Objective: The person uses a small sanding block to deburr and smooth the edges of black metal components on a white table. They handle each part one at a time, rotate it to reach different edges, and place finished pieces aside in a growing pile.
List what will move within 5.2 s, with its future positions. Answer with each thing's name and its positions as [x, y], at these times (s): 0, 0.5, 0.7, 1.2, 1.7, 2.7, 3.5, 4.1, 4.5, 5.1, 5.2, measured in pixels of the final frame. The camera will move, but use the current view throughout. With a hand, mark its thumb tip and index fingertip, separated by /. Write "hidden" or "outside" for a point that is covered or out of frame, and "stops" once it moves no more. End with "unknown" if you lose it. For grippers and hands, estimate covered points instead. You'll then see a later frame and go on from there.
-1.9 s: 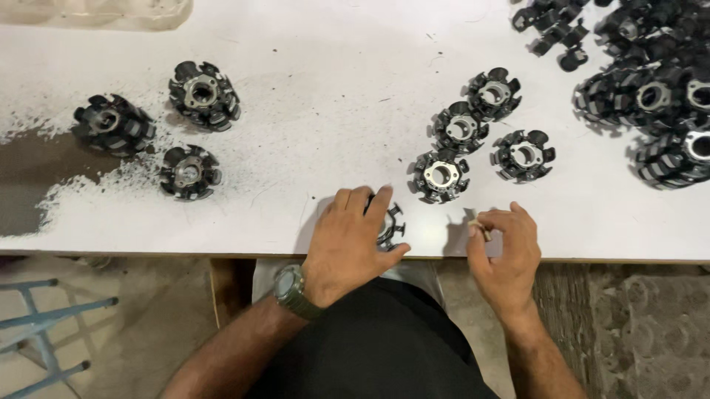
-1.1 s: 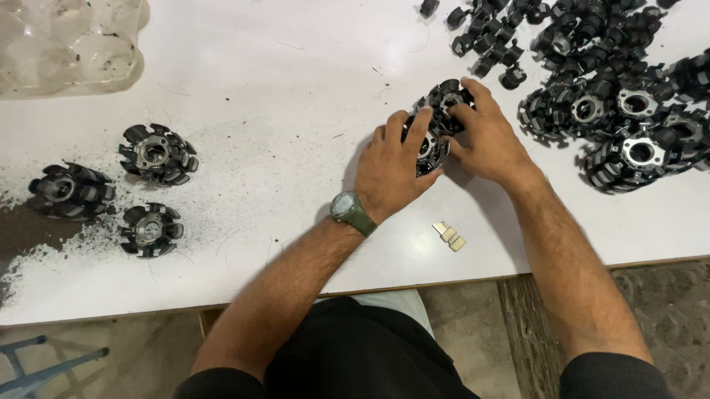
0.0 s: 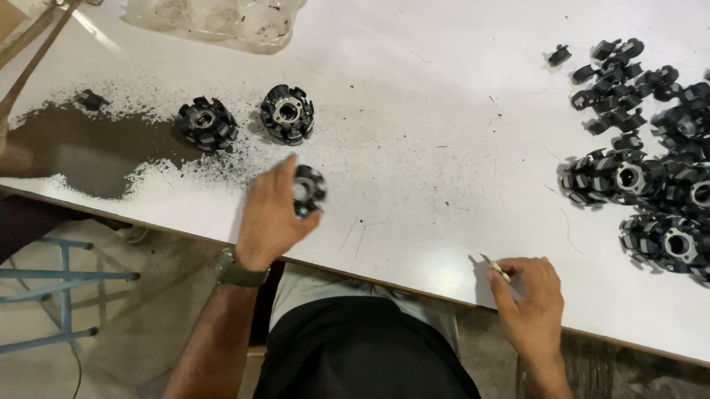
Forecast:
small sanding tool with cream handle: [496, 268] [439, 258] [405, 247] [404, 250] [402, 249] [402, 251] [401, 251] [399, 251] [395, 246] [527, 221] [527, 222]
black metal stator core: [303, 192] [379, 242] [379, 242] [381, 242] [381, 242] [382, 243] [383, 245] [383, 246] [389, 246] [510, 223] [510, 223]
black metal stator core: [287, 112] [287, 112] [287, 112] [287, 112] [287, 112] [287, 112] [287, 112] [287, 112] [287, 112] [296, 125] [293, 138]
left hand: [320, 215]/[290, 153] [389, 253]/[377, 228] [374, 246]/[367, 241] [384, 247]/[381, 233] [384, 249]/[384, 241] [380, 244]/[376, 236] [372, 234]/[371, 229] [365, 241]/[364, 238] [371, 251]/[371, 244] [325, 147]/[295, 118] [315, 163]/[280, 104]
right hand: [493, 272]/[504, 267] [431, 265]/[444, 253] [400, 253]/[408, 242] [399, 256]/[404, 242] [396, 253]/[399, 244] [399, 254]/[400, 246] [394, 256]/[396, 245] [392, 256]/[393, 245] [391, 254]/[392, 244] [520, 222]/[529, 220] [518, 220]/[529, 219]

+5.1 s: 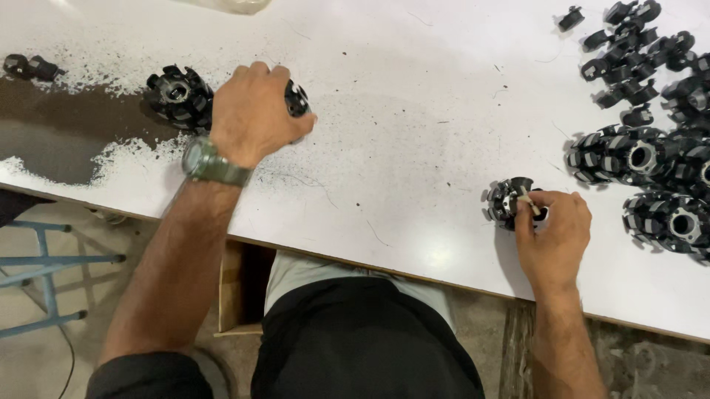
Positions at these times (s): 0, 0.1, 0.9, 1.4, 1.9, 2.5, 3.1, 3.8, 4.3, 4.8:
small sanding tool with cream handle: [530, 202] [530, 202] [430, 246] [415, 246] [415, 244] [415, 243] [412, 243] [419, 244] stops
black metal stator core: [280, 98] [277, 113] [390, 229] stops
left hand: [313, 122]/[278, 89] [303, 141]/[261, 73] [400, 245]/[394, 223] [390, 237]/[389, 228] [391, 234]/[386, 228] [389, 238]/[390, 230] [385, 237]/[384, 232] stops
right hand: [521, 202]/[531, 200] [520, 200]/[531, 199] [428, 252]/[437, 241] [408, 245]/[413, 234] [405, 244]/[410, 233] [406, 243]/[410, 232] [403, 242]/[409, 232] [411, 244]/[419, 236] [408, 249]/[413, 238] [409, 250]/[415, 239]

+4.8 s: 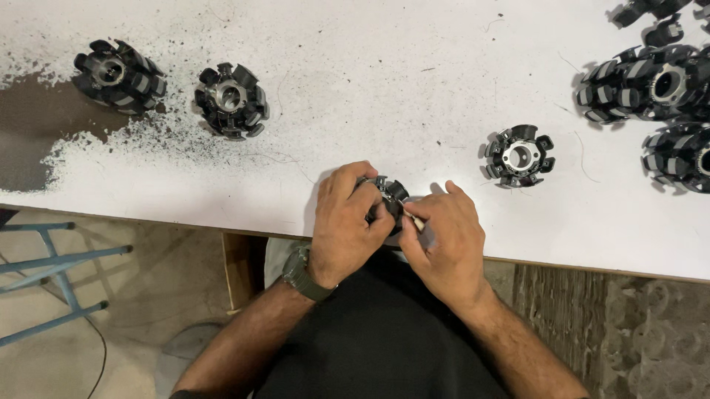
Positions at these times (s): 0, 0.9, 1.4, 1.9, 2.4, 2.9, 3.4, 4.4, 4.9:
small sanding tool with cream handle: [414, 218] [419, 211] [413, 204] [412, 201] [412, 212] [407, 209] [399, 212] [504, 163] [428, 202]
black metal stator core: [383, 204] [379, 204] [379, 200] [379, 201] [386, 207] [386, 208] [389, 210] [484, 168] [489, 169]
black metal stator core: [230, 98] [230, 98] [230, 98] [230, 98] [230, 98] [230, 98] [230, 98] [338, 166] [376, 193]
left hand: [381, 207]/[376, 202] [370, 203]/[358, 193] [371, 197]/[367, 182] [369, 191]/[369, 184] [375, 196]/[374, 183] [366, 203]/[366, 193] [367, 208]/[365, 204] [365, 203]/[332, 109] [383, 206]/[375, 188]
right hand: [405, 220]/[409, 208] [410, 210]/[416, 199] [404, 202]/[408, 196] [403, 203]/[406, 193] [402, 212]/[405, 202] [398, 213]/[398, 201] [392, 212]/[394, 205] [497, 164]/[505, 157] [429, 212]/[440, 198]

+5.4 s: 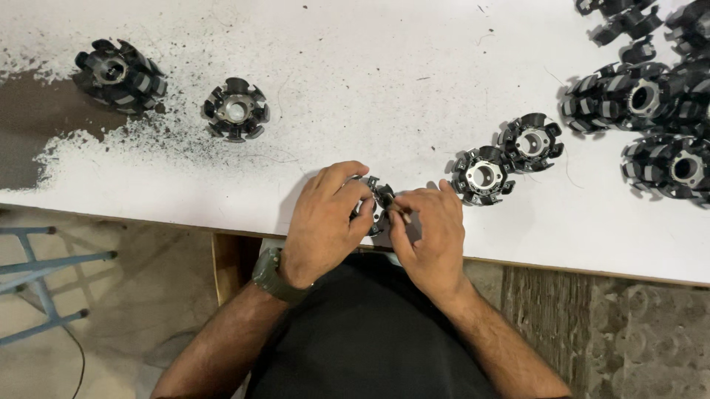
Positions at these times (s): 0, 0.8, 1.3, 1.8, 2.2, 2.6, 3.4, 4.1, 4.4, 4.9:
left hand: [369, 206]/[366, 199] [365, 211]/[362, 201] [375, 203]/[368, 197] [370, 208]/[363, 204] [371, 206]/[364, 205] [369, 202]/[362, 199] [356, 197]/[354, 189] stops
right hand: [395, 214]/[399, 201] [388, 218]/[391, 205] [391, 216]/[393, 203] [391, 219]/[393, 206] [389, 215]/[389, 204] [387, 212]/[386, 199] [391, 207]/[394, 194] [390, 206]/[392, 194] [389, 213]/[390, 199] [383, 214]/[382, 200]

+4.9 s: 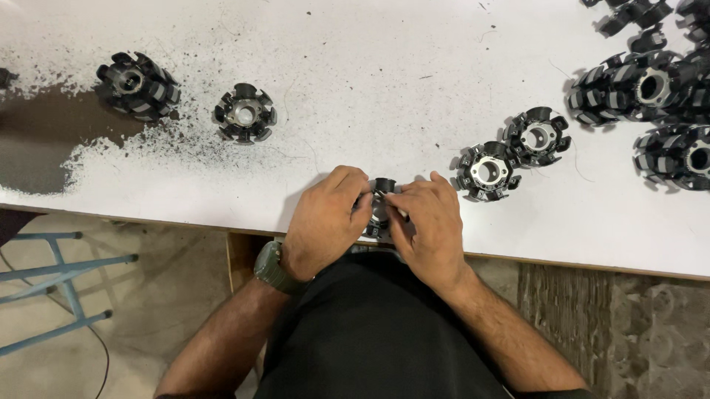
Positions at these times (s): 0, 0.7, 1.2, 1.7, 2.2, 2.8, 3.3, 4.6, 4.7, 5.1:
small sanding tool with cream handle: [397, 207] [394, 209] [465, 202] [499, 183] [386, 210] [388, 202] [389, 206] [390, 198] stops
black metal stator core: [378, 207] [379, 208] [444, 203] [477, 183] stops
black metal stator core: [245, 113] [245, 113] [252, 110] [356, 197] [357, 197] [362, 198] [364, 198] [358, 197] stops
left hand: [368, 197]/[366, 185] [362, 205]/[362, 189] [272, 104]/[197, 67] [384, 222]/[375, 170] [359, 203]/[356, 192] [365, 197]/[362, 194] [365, 199]/[359, 198] [353, 181]/[350, 170] [353, 189]/[352, 172] [350, 202]/[355, 189]
right hand: [391, 212]/[389, 198] [391, 213]/[388, 201] [457, 204]/[460, 194] [488, 184]/[498, 176] [381, 212]/[380, 197] [382, 205]/[380, 192] [384, 209]/[381, 196] [382, 202]/[385, 189] stops

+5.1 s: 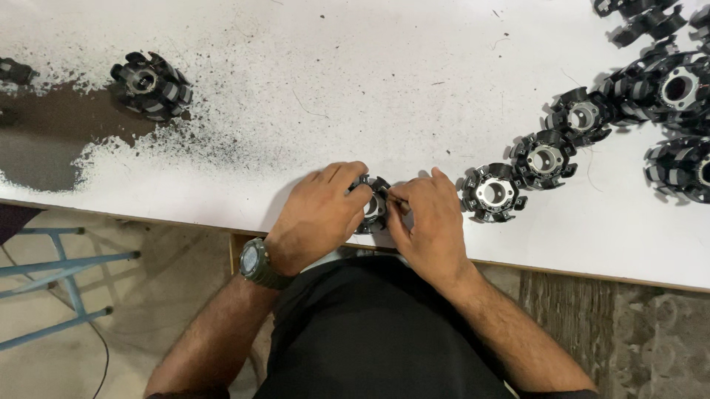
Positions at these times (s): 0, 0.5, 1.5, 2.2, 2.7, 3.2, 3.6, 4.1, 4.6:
small sanding tool with cream handle: [398, 202] [394, 209] [522, 229] hidden hidden [585, 212] [534, 203] [506, 195] [476, 187]
black metal stator core: [581, 116] [581, 116] [581, 116] [587, 112] [581, 157] [619, 155] stops
black metal stator core: [365, 204] [375, 209] [378, 207] [498, 193] [489, 179] [590, 113] stops
black metal stator core: [144, 82] [144, 82] [144, 82] [144, 82] [144, 82] [144, 82] [163, 81] [292, 140] [360, 174]
black metal stator core stack: hidden hidden hidden hidden hidden [174, 92] [176, 98] [297, 153] [297, 153]
left hand: [358, 208]/[364, 195] [363, 199]/[362, 190] [396, 232]/[371, 167] [484, 225]/[505, 160] [489, 214]/[493, 141] [519, 179]/[536, 110] [203, 66]/[124, 35] [292, 177]/[257, 82] [377, 207]/[363, 115]
right hand: [391, 207]/[394, 193] [389, 213]/[388, 202] [517, 230]/[532, 223] [530, 187]/[545, 163] [545, 183]/[574, 171] [583, 216]/[597, 202] [524, 210]/[539, 193] [351, 224]/[347, 213] [473, 193]/[484, 176]

